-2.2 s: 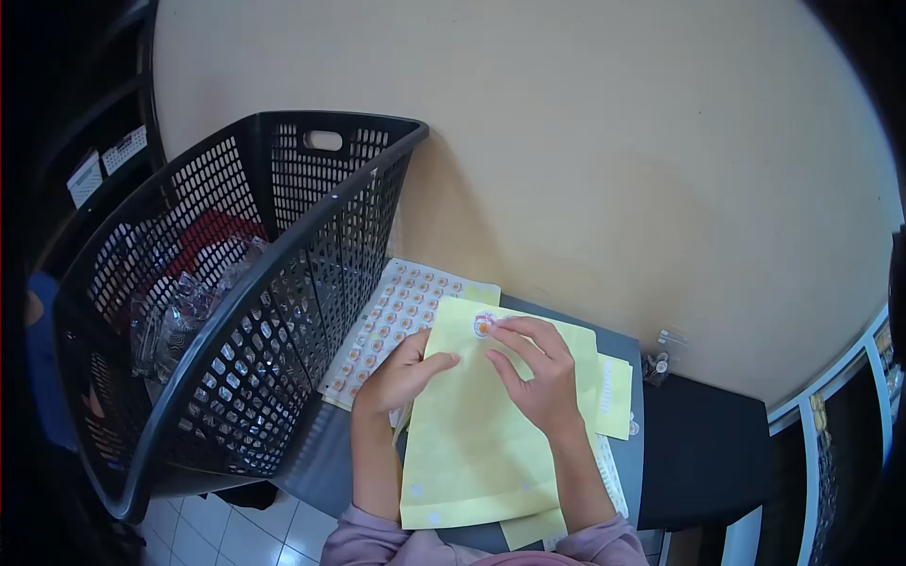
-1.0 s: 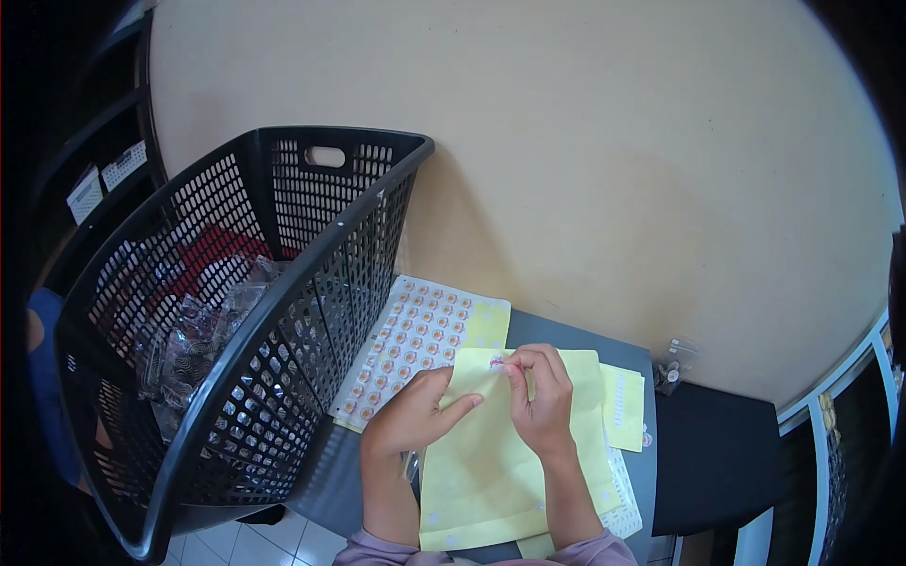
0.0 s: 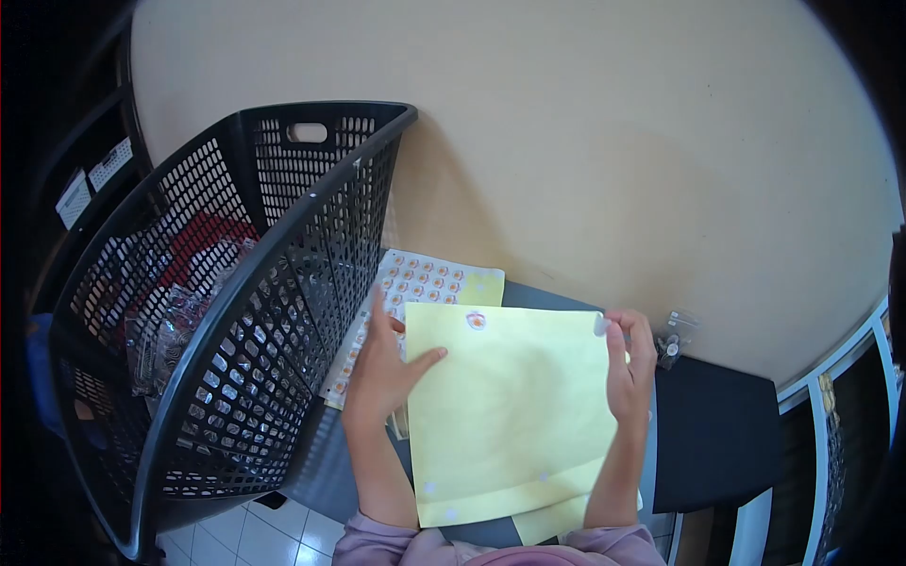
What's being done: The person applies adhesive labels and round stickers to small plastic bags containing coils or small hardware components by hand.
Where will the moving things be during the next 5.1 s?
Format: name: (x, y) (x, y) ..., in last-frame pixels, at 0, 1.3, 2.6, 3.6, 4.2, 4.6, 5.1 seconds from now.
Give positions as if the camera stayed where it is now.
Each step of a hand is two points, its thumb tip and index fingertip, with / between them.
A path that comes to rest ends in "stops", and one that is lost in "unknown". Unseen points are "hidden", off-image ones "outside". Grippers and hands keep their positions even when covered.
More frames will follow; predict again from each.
large yellow sticker backing sheet: (512, 413) (512, 429) (584, 332) stops
round logo sticker: (602, 325) (615, 439) (602, 382) (568, 362) (557, 362) (549, 359) (550, 357)
clear zip bag of striped coils: (399, 422) (367, 440) (528, 364) (549, 341) stops
left hand: (427, 351)/(372, 287) (378, 345)/(354, 305) (477, 341)/(441, 274) (549, 392)/(535, 313) (550, 380)/(537, 317) (542, 374)/(527, 312) (543, 379)/(528, 312)
right hand: (611, 326)/(610, 322) (623, 438)/(609, 452) (617, 378)/(560, 340) (571, 370)/(582, 365) (560, 370)/(569, 363) (552, 376)/(557, 360) (546, 385)/(562, 337)

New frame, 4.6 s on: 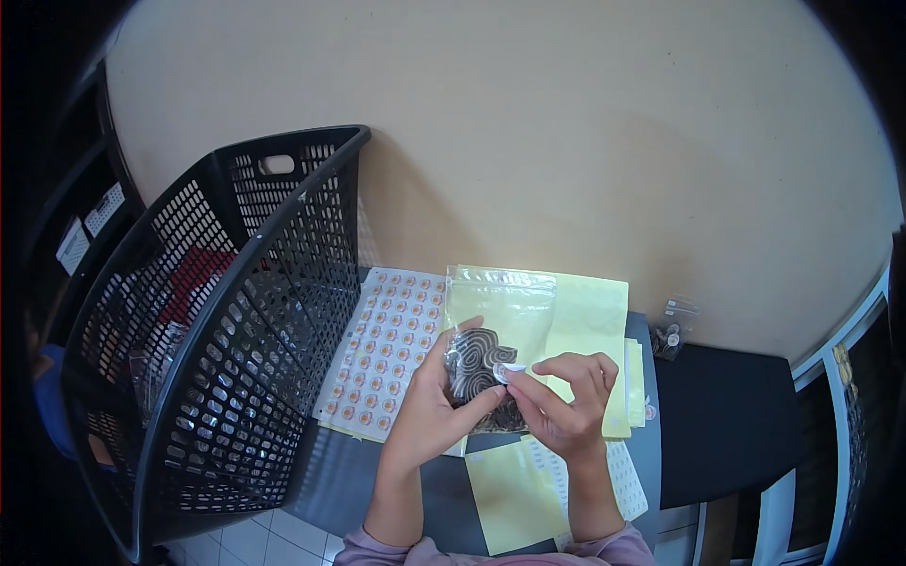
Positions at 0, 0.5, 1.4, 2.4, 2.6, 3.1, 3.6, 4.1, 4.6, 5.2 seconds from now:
round logo sticker: (507, 372) (507, 370) (495, 373) (515, 367) (531, 374) (462, 356) (528, 371) (506, 353) (509, 357) hidden
clear zip bag of striped coils: (497, 352) (500, 355) (493, 354) (513, 347) (529, 349) (459, 332) (519, 352) (497, 336) (497, 335) (508, 332)
small white label: hidden hidden hidden hidden hidden hidden hidden hidden (559, 414) (514, 338)
left hand: (500, 389)/(481, 325) (500, 394)/(482, 325) (497, 390)/(475, 323) (521, 381)/(498, 329) (540, 390)/(513, 332) (469, 371)/(444, 315) (526, 376)/(499, 316) (504, 356)/(482, 306) (501, 359)/(482, 292) (506, 376)/(494, 317)
right hand: (513, 389)/(513, 374) (505, 399)/(517, 349) (482, 417)/(500, 356) (570, 489)/(589, 466) (534, 484)/(561, 459) (540, 479)/(549, 474) (536, 480)/(551, 472) (539, 478)/(547, 474) (558, 418)/(563, 417) (508, 341)/(518, 343)

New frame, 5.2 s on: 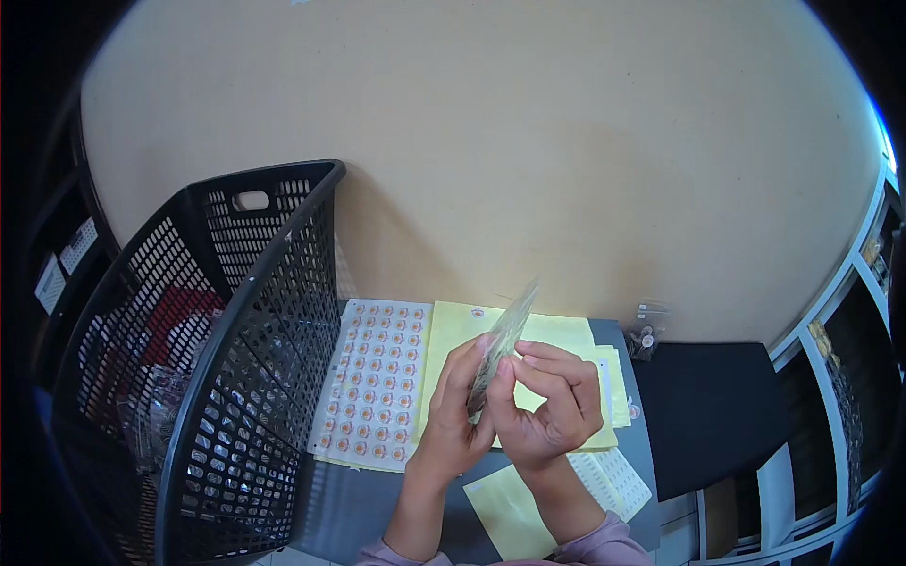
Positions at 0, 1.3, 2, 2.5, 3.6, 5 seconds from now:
clear zip bag of striped coils: (498, 354) (473, 354) (468, 352) (460, 345) (620, 404) (659, 342)
small white label: (507, 359) hidden (472, 363) (449, 378) (551, 398) (634, 326)
left hand: (499, 394)/(485, 341) (490, 382)/(455, 329) (490, 388)/(447, 340) (458, 385)/(453, 331) (587, 436)/(545, 375) (442, 562)/(420, 550)
right hand: (501, 362)/(511, 363) (502, 394)/(513, 378) (470, 377)/(484, 376) (449, 387)/(457, 389) (522, 466)/(551, 430) (642, 367)/(650, 358)

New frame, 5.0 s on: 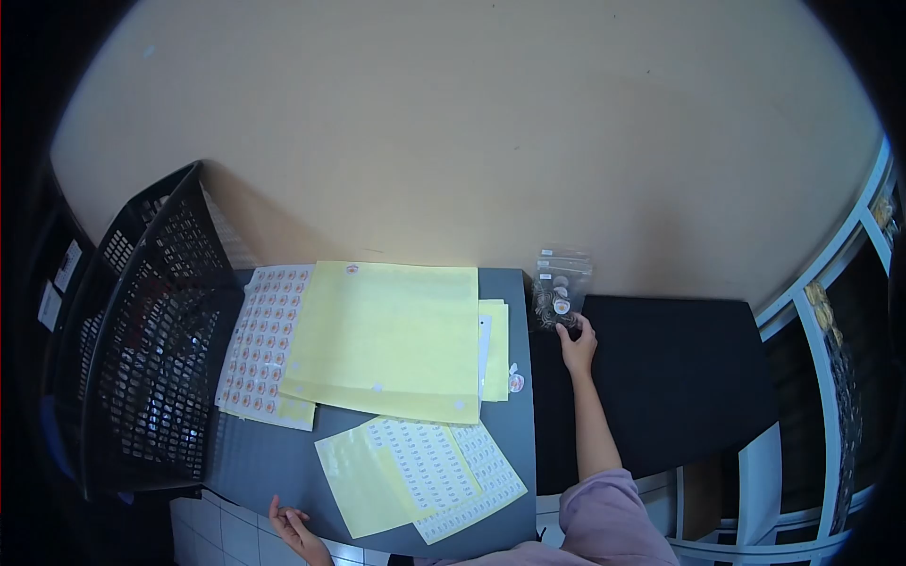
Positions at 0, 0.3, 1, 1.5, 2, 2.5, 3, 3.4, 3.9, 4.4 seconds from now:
clear zip bag of striped coils: (561, 299) (541, 296) stops
clear zip bag of striped coils: hidden hidden hidden hidden (172, 418) (99, 391) (66, 284) (224, 423) (254, 422) (248, 413)
left hand: (288, 511)/(272, 496) (310, 506)/(291, 493) (235, 526)/(215, 516) (184, 552)/(165, 549) outside (181, 545)/(174, 537) (219, 523)/(228, 506) (207, 424)/(191, 369) (254, 410)/(250, 396) (254, 403)/(235, 375)
right hand: (558, 327)/(572, 315) (576, 325)/(594, 315) (276, 215)/(258, 185) (79, 387)/(78, 381) (175, 414)/(181, 411) (100, 384)/(99, 379) (50, 258)/(52, 236) (240, 402)/(233, 390) (260, 401)/(262, 392) (254, 399)/(258, 393)

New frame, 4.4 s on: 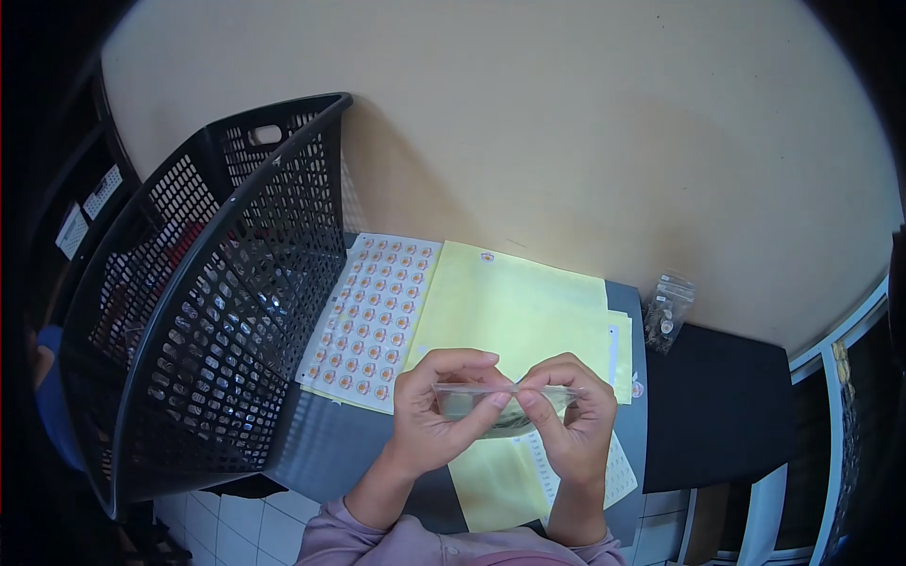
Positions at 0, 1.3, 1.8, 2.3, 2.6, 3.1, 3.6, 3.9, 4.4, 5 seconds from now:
clear zip bag of striped coils: (501, 410) (484, 405) (490, 387) (487, 394) (486, 410) (500, 431) (448, 391) (428, 386) (453, 409) (475, 430)
left hand: (506, 398)/(490, 363) (484, 385)/(440, 329) (477, 365)/(413, 286) (442, 369)/(428, 299) (439, 385)/(434, 312) (440, 402)/(391, 324) (435, 357)/(445, 340) (423, 359)/(446, 350) (453, 379)/(475, 377) (479, 400)/(494, 400)
right hand: (517, 393)/(526, 386) (517, 383)/(502, 373) (536, 370)/(513, 362) (541, 371)/(520, 365) (548, 384)/(522, 379) (560, 404)/(561, 402) (466, 360)/(471, 339) (530, 435)/(539, 412) (506, 452)/(528, 431) (516, 441)/(522, 440)

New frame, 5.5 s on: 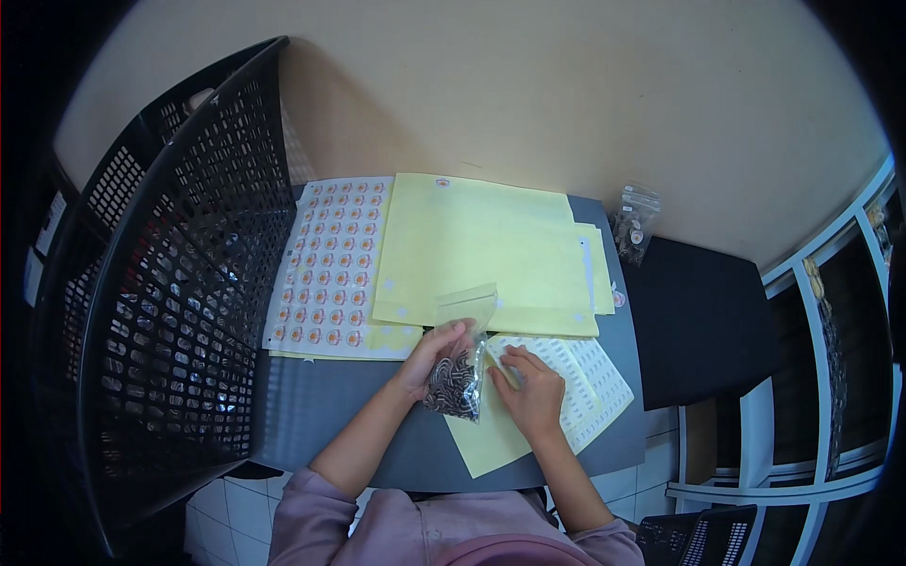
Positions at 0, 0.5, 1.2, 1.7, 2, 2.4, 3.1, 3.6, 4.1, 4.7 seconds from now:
clear zip bag of striped coils: (460, 359) (471, 367) (463, 362) (475, 336) (467, 327) (467, 327) (468, 325) (467, 325) (399, 305) (391, 311)
small white label: hidden (504, 354) (516, 351) (466, 327) (446, 321) (445, 323) (442, 322) (441, 321) hidden hidden
left hand: (459, 324)/(475, 324) (469, 331)/(482, 328) (460, 333)/(469, 325) (463, 338)/(465, 306) (456, 337)/(460, 301) (456, 337)/(464, 300) (470, 347)/(463, 297) (470, 344)/(458, 295) (370, 287)/(376, 278) (383, 283)/(412, 275)
right hand: (497, 372)/(507, 361) (501, 367)/(508, 364) (519, 359)/(520, 356) (473, 337)/(477, 327) (450, 335)/(454, 327) (447, 335)/(452, 326) (435, 344)/(439, 331) (431, 352)/(435, 331) (593, 315)/(595, 336) (444, 213)/(452, 188)

